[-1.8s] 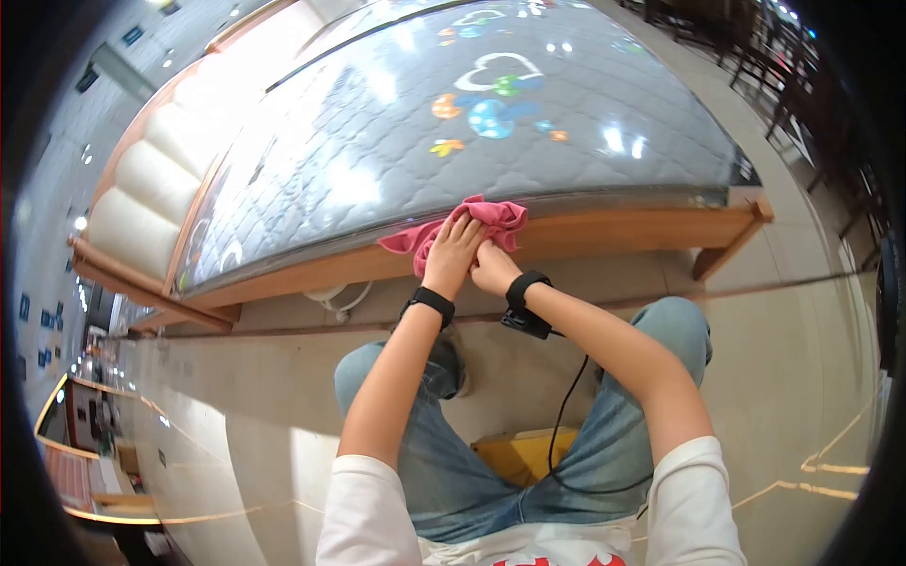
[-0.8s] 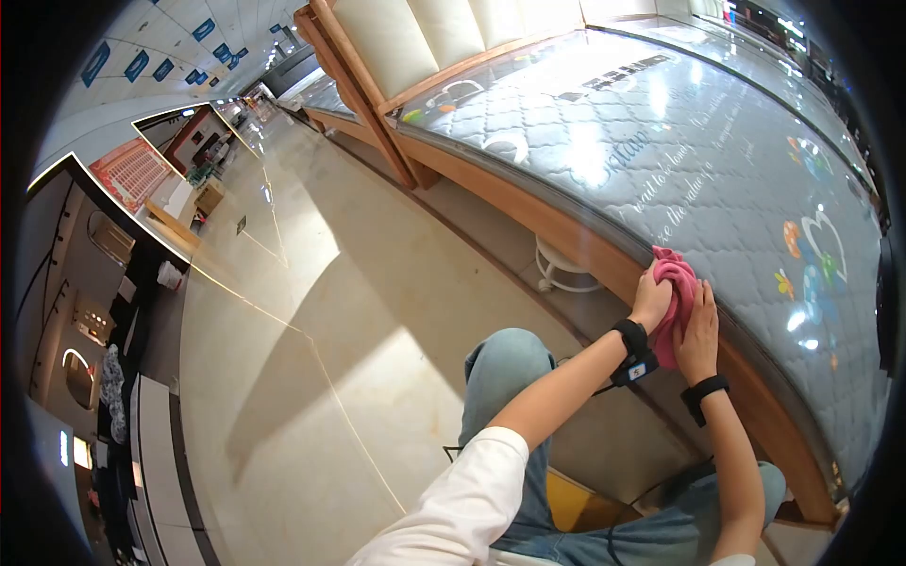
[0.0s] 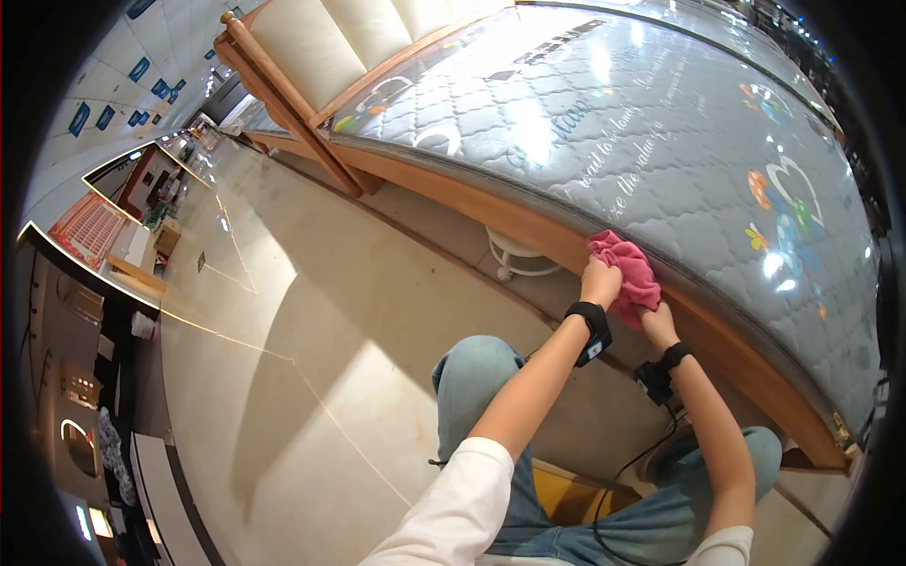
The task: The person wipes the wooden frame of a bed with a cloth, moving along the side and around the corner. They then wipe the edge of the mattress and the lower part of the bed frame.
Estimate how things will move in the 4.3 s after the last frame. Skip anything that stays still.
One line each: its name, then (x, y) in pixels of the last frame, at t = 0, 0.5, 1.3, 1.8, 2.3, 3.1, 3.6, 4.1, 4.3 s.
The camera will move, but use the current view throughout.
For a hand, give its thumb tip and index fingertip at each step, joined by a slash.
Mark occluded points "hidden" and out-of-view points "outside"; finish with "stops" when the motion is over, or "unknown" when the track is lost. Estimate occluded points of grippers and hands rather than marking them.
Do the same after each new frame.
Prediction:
pink cloth: (627, 272) (594, 263) (659, 299) (604, 264) (629, 276) (733, 257) (683, 244) (706, 271) (691, 291)
left hand: (604, 263)/(608, 254) (581, 267)/(579, 271) (649, 307)/(645, 313) (588, 271)/(589, 268) (612, 279)/(621, 274) (709, 260)/(707, 224) (659, 260)/(654, 195) (676, 293)/(715, 258) (670, 313)/(707, 298)
right hand: (636, 298)/(633, 298) (604, 291)/(601, 283) (665, 328)/(664, 316) (614, 294)/(609, 292) (641, 306)/(638, 304) (736, 297)/(771, 261) (686, 301)/(710, 251) (697, 310)/(705, 290) (682, 339)/(681, 327)

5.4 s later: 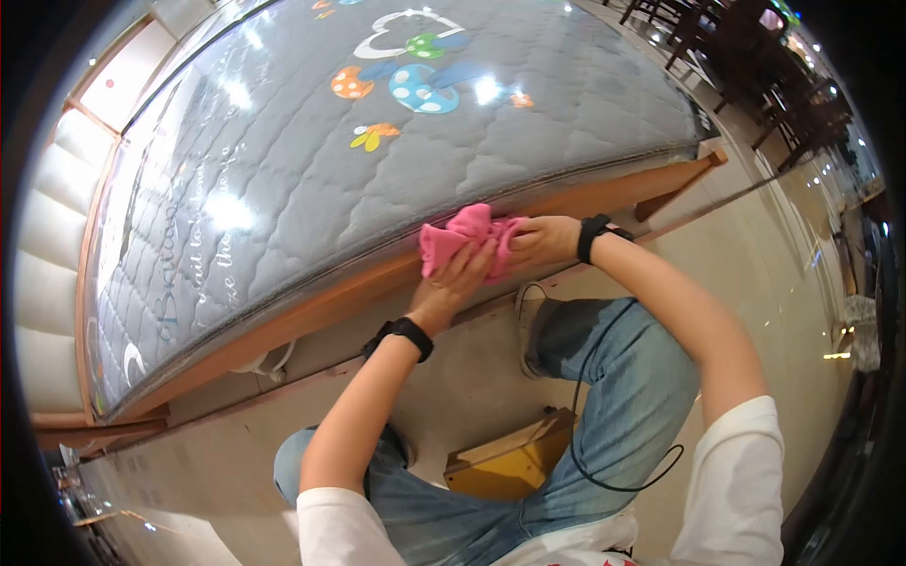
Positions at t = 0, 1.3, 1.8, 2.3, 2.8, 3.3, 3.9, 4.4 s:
pink cloth: (467, 241) (230, 357) (216, 371) (267, 356) (225, 377) (260, 365) (248, 369) (228, 379)
left hand: (467, 276)/(490, 253) (246, 389)/(238, 369) (243, 376)/(211, 372) (297, 363)/(256, 357) (244, 375)/(235, 369) (283, 366)/(274, 355) (260, 372)/(259, 358) (226, 393)/(228, 378)
right hand: (524, 257)/(502, 264) (280, 378)/(257, 379) (250, 383)/(236, 382) (303, 363)/(289, 362) (246, 386)/(235, 385) (272, 378)/(258, 377) (261, 386)/(251, 383) (244, 390)/(231, 390)

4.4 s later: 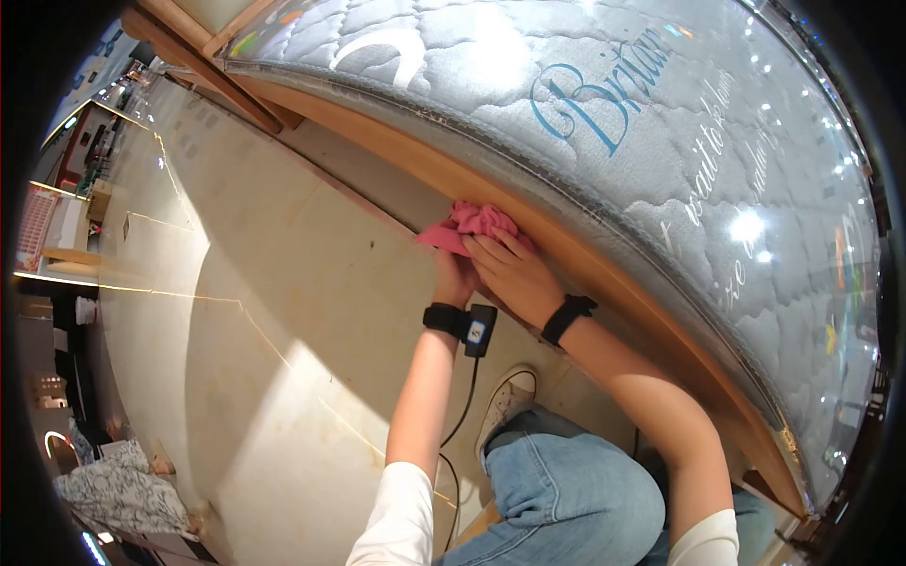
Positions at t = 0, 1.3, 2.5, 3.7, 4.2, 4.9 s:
pink cloth: (473, 228) (456, 218) (507, 256) (579, 251) (726, 347) (756, 406)
left hand: (439, 228)/(457, 215) (423, 208)/(449, 188) (467, 245)/(501, 225) (555, 206)/(585, 175) (756, 393)/(745, 275) (722, 433)/(794, 364)
right hand: (490, 274)/(473, 251) (485, 269)/(471, 248) (534, 307)/(517, 277) (616, 324)/(604, 275) (702, 396)/(748, 364) (751, 444)/(770, 427)

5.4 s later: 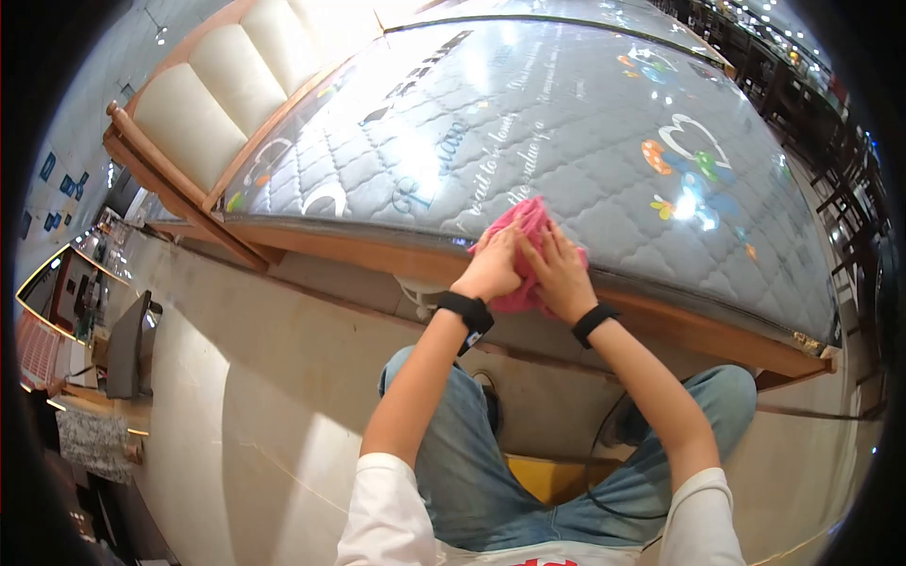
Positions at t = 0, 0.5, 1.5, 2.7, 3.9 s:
pink cloth: (524, 250) (531, 254) (774, 320) (788, 343) (776, 357)
left hand: (520, 274)/(522, 220) (526, 288)/(525, 234) (766, 336)/(789, 308) (774, 355)/(797, 360) (770, 370)/(779, 378)
right hand: (537, 276)/(519, 237) (558, 287)/(541, 255) (785, 354)/(796, 318) (765, 351)/(786, 361) (751, 350)/(772, 361)

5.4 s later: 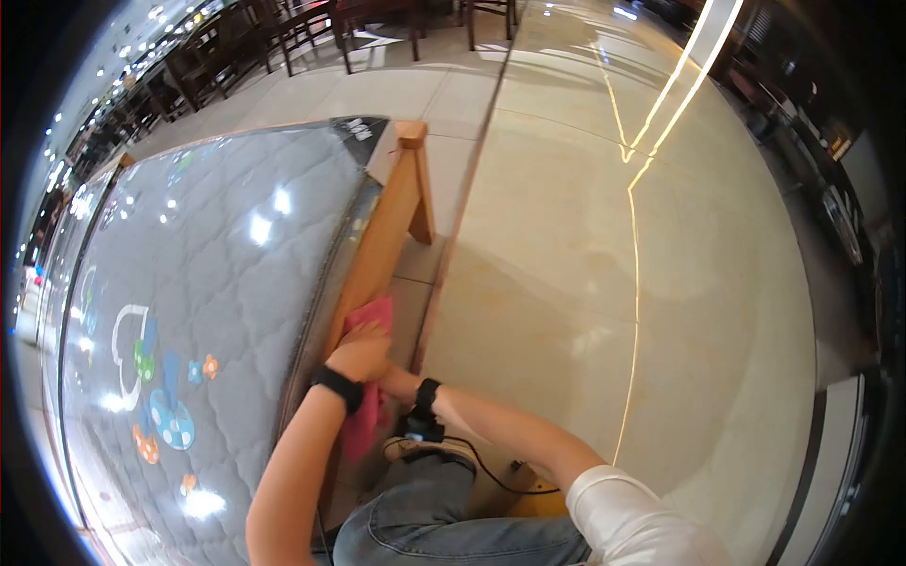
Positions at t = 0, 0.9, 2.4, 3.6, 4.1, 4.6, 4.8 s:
pink cloth: (367, 361) (373, 373) (415, 256) (437, 146) (508, 132) (510, 126) (480, 118)
left hand: (381, 359)/(381, 347) (379, 377)/(381, 361) (413, 285)/(423, 251) (409, 228)/(424, 174) (431, 196)/(437, 128) (446, 162)/(435, 112) (449, 153)/(437, 102)
right hand: (357, 374)/(347, 374) (367, 366)/(352, 368) (429, 254)/(427, 240) (411, 162)/(448, 135) (512, 127)/(517, 88) (516, 130)/(525, 99) (483, 120)/(491, 88)

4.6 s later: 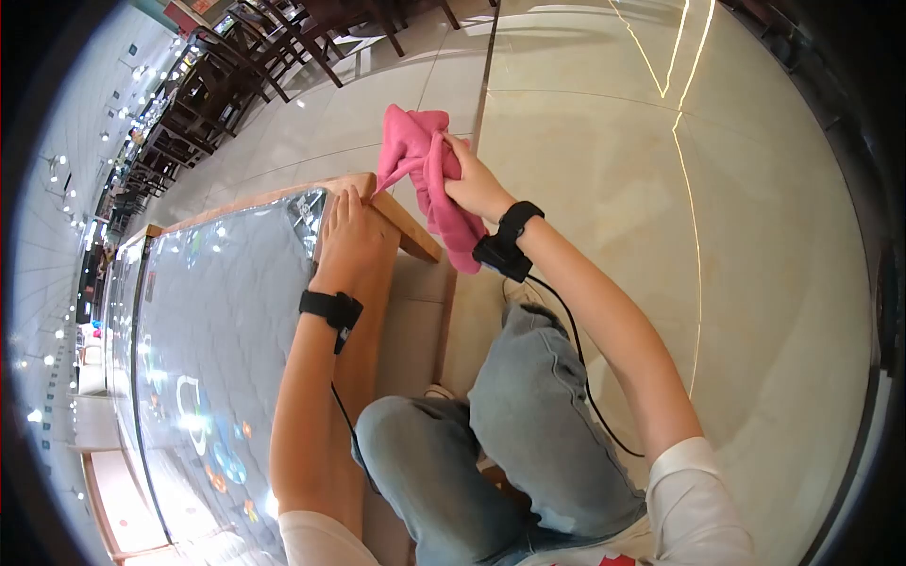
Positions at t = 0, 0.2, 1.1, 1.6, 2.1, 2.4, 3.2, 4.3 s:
pink cloth: (430, 173) (402, 169) (368, 169) (397, 186) (391, 172) (422, 215) (371, 177) (291, 340)
left hand: (376, 234)/(350, 186) (382, 218)/(353, 170) (379, 196)/(359, 151) (405, 211)/(409, 176) (404, 200)/(402, 167) (431, 231)/(428, 217) (409, 196)/(395, 181) (330, 366)/(256, 352)
right hand: (436, 177)/(444, 129) (405, 171)/(407, 127) (366, 173)/(367, 163) (405, 199)/(400, 188) (393, 201)/(386, 176) (427, 239)/(423, 220) (400, 187)/(392, 189) (318, 361)/(277, 361)

